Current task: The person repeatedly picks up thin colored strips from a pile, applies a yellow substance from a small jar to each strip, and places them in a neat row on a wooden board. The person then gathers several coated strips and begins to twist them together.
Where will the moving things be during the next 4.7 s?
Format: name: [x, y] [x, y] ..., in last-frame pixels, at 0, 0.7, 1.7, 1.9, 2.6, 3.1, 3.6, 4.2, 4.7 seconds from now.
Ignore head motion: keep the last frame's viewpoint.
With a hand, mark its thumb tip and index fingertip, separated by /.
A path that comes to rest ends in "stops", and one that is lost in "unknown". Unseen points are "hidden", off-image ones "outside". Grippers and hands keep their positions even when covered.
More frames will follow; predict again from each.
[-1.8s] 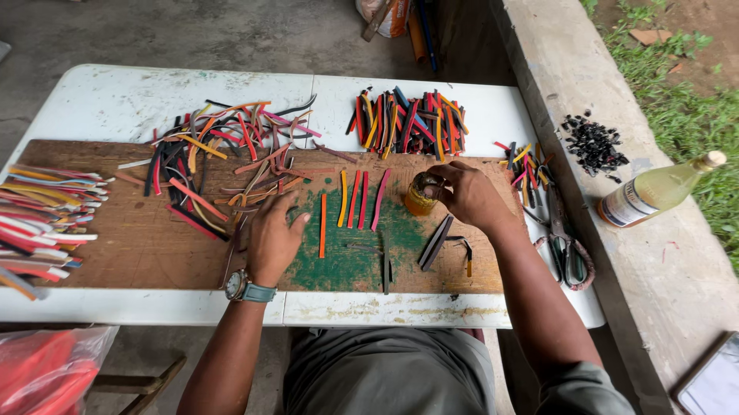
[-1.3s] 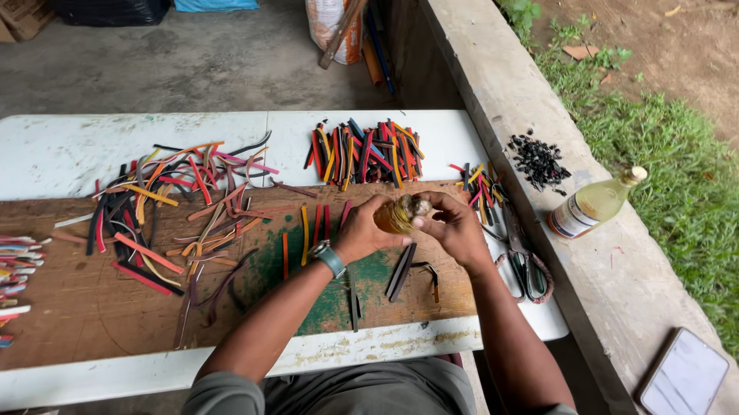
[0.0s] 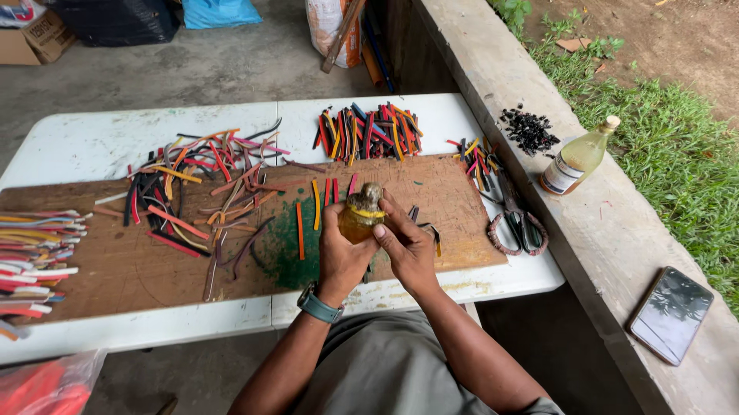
small jar of yellow glue: [363, 214] [486, 175] [462, 173] stops
left hand: [385, 228]/[351, 205] [345, 280]/[337, 252] [288, 189]/[270, 149] [321, 196]/[301, 167] [280, 195]/[275, 137] [320, 189]/[303, 154] [290, 189]/[336, 159] [257, 211]/[290, 144] [241, 224]/[277, 146]
right hand: [377, 230]/[381, 202] [466, 192]/[514, 158] [313, 267]/[304, 214] [332, 252]/[318, 210] [346, 235]/[317, 186] [339, 247]/[329, 222] [338, 244]/[336, 244] [338, 225]/[329, 201] [334, 269]/[319, 215]

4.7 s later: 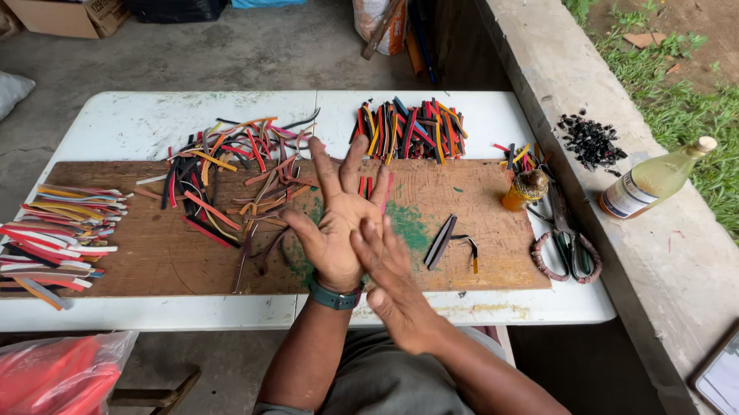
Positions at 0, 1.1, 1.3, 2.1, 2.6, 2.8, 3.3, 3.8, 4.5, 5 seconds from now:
left hand: [278, 224]/[318, 139] [361, 193]/[337, 139] [327, 195]/[362, 141] [312, 202]/[331, 148] [250, 187]/[302, 120] [284, 204]/[331, 152] [429, 263]/[431, 248] [424, 268]/[425, 263] outside [430, 336]/[434, 324]
right hand: [373, 279]/[358, 216] [368, 250]/[362, 220] [376, 236]/[374, 232] [370, 268]/[366, 204] [466, 249]/[449, 268] [470, 242]/[457, 262] [457, 249]/[452, 258] [455, 265]/[441, 270] [491, 227]/[484, 221] [467, 229]/[469, 216]

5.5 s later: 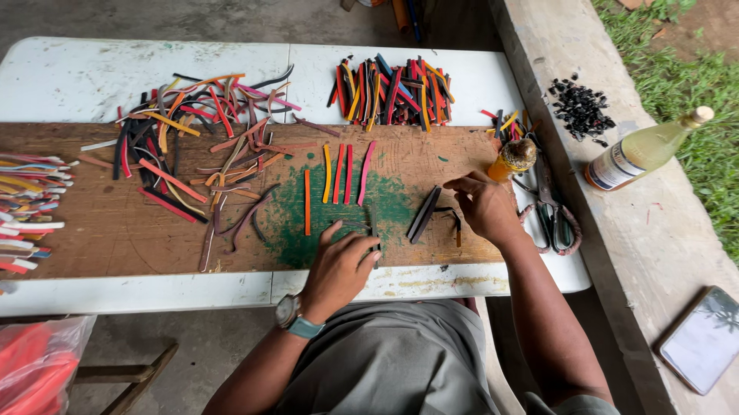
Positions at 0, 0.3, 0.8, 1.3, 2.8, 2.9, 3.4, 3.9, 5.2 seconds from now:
pink strip: [365, 173] [365, 173] [365, 173] [365, 173] [400, 197] [395, 222] [405, 235] [399, 239] [448, 205]
dark brown strip: [426, 216] [441, 199] [421, 197] [366, 213] [340, 224] [361, 223] [392, 237] [346, 243] [329, 253]
dark gray strip: [420, 213] [434, 198] [433, 224] stops
left hand: [374, 255]/[375, 244] [437, 231]/[423, 229] [404, 216]/[400, 214] [365, 237]/[363, 224] [349, 240]/[350, 219] [364, 244]/[369, 221] [385, 257]/[394, 223] [347, 257]/[352, 224] [335, 258]/[324, 238]
right hand: [455, 195]/[448, 185] [458, 216]/[456, 198] [472, 218]/[472, 205] [447, 206]/[444, 198] [413, 210]/[409, 190] [406, 235]/[400, 204] [401, 257]/[400, 212] [399, 259]/[403, 207] [459, 216]/[459, 189]

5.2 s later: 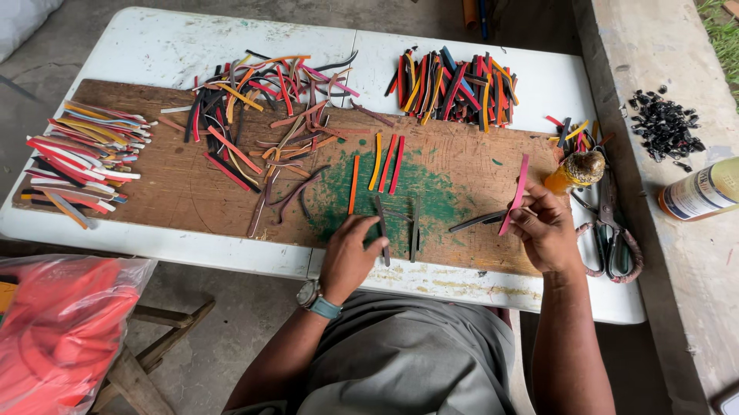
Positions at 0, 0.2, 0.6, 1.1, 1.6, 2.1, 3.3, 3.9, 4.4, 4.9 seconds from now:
pink strip: [516, 195] [514, 207] [532, 217] [544, 221] [581, 224] [587, 225] [468, 223] [442, 224] [485, 218] [464, 230]
black strip with yellow tip: [498, 219] [498, 219] [498, 219] [498, 219] [498, 219] [547, 216] [479, 245] [458, 232] [448, 214] [486, 223]
dark brown strip: [382, 231] [390, 216] stops
left hand: [381, 238]/[373, 216] [332, 207]/[325, 197] [354, 215]/[348, 207] [376, 225]/[372, 212] [363, 218]/[363, 205] [509, 219]/[517, 210] [449, 239]/[457, 227] [450, 215]/[439, 215] [428, 228]/[432, 186] [441, 255]/[462, 195]
right hand: [515, 211]/[517, 183] [515, 224]/[517, 197] [528, 237]/[531, 210] [538, 235]/[542, 208] [578, 246]/[580, 213] [582, 249]/[583, 217] [458, 247]/[464, 243] [440, 244]/[440, 246] [469, 244]/[475, 216] [447, 273]/[462, 211]

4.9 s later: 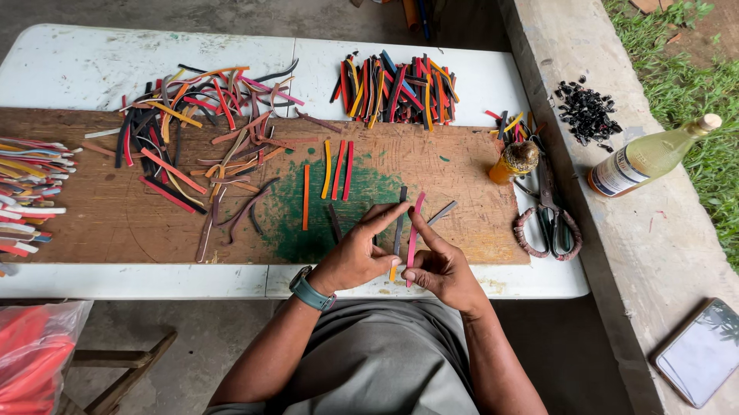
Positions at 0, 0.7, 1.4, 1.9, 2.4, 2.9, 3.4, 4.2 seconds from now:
pink strip: [413, 234] [409, 241] [407, 242] [411, 241] [416, 230] [406, 245] [408, 232] [408, 216]
black strip with yellow tip: [398, 233] [399, 241] [398, 243] [398, 240] [392, 233] [396, 229] [400, 224] [396, 206]
left hand: [395, 260]/[408, 200] [397, 269]/[409, 206] [395, 270]/[406, 207] [399, 267]/[405, 205] [399, 248]/[403, 207] [395, 256]/[398, 198] [399, 245]/[391, 193] [400, 236]/[371, 180]
right hand: [403, 277]/[412, 215] [400, 283]/[412, 218] [399, 284]/[411, 219] [404, 279]/[414, 218] [414, 254]/[420, 221] [413, 265]/[422, 219] [407, 257]/[416, 224] [412, 242]/[422, 213]

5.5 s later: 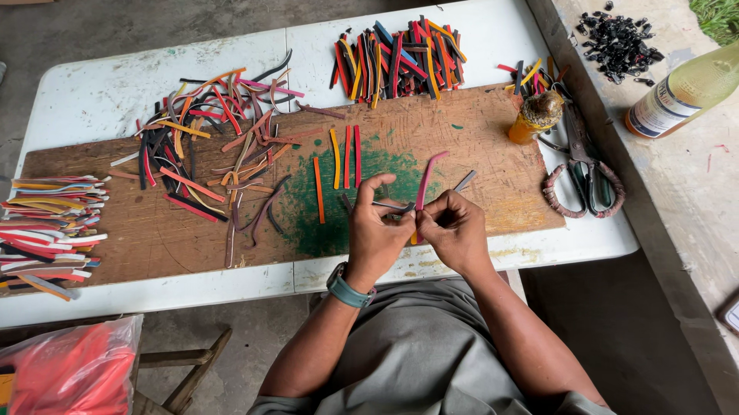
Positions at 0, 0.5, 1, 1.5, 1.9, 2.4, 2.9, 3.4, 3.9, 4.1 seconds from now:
pink strip: [421, 194] [424, 216] [426, 209] [421, 240] [423, 209] [420, 206] [420, 210] [416, 220] stops
left hand: [411, 215]/[389, 176] [403, 213]/[391, 189] [400, 214]/[392, 188] [395, 223]/[387, 190] [397, 215]/[389, 192] [404, 212]/[386, 193] [409, 217]/[393, 202] [405, 220]/[407, 211] [405, 213]/[395, 195] [408, 213]/[394, 193]
right hand: [420, 215]/[427, 217] [427, 212]/[424, 209] [423, 224]/[426, 214] [418, 237]/[421, 231] [419, 224]/[422, 218] [418, 219]/[421, 215] [420, 220]/[424, 221] [419, 220]/[419, 216] stops

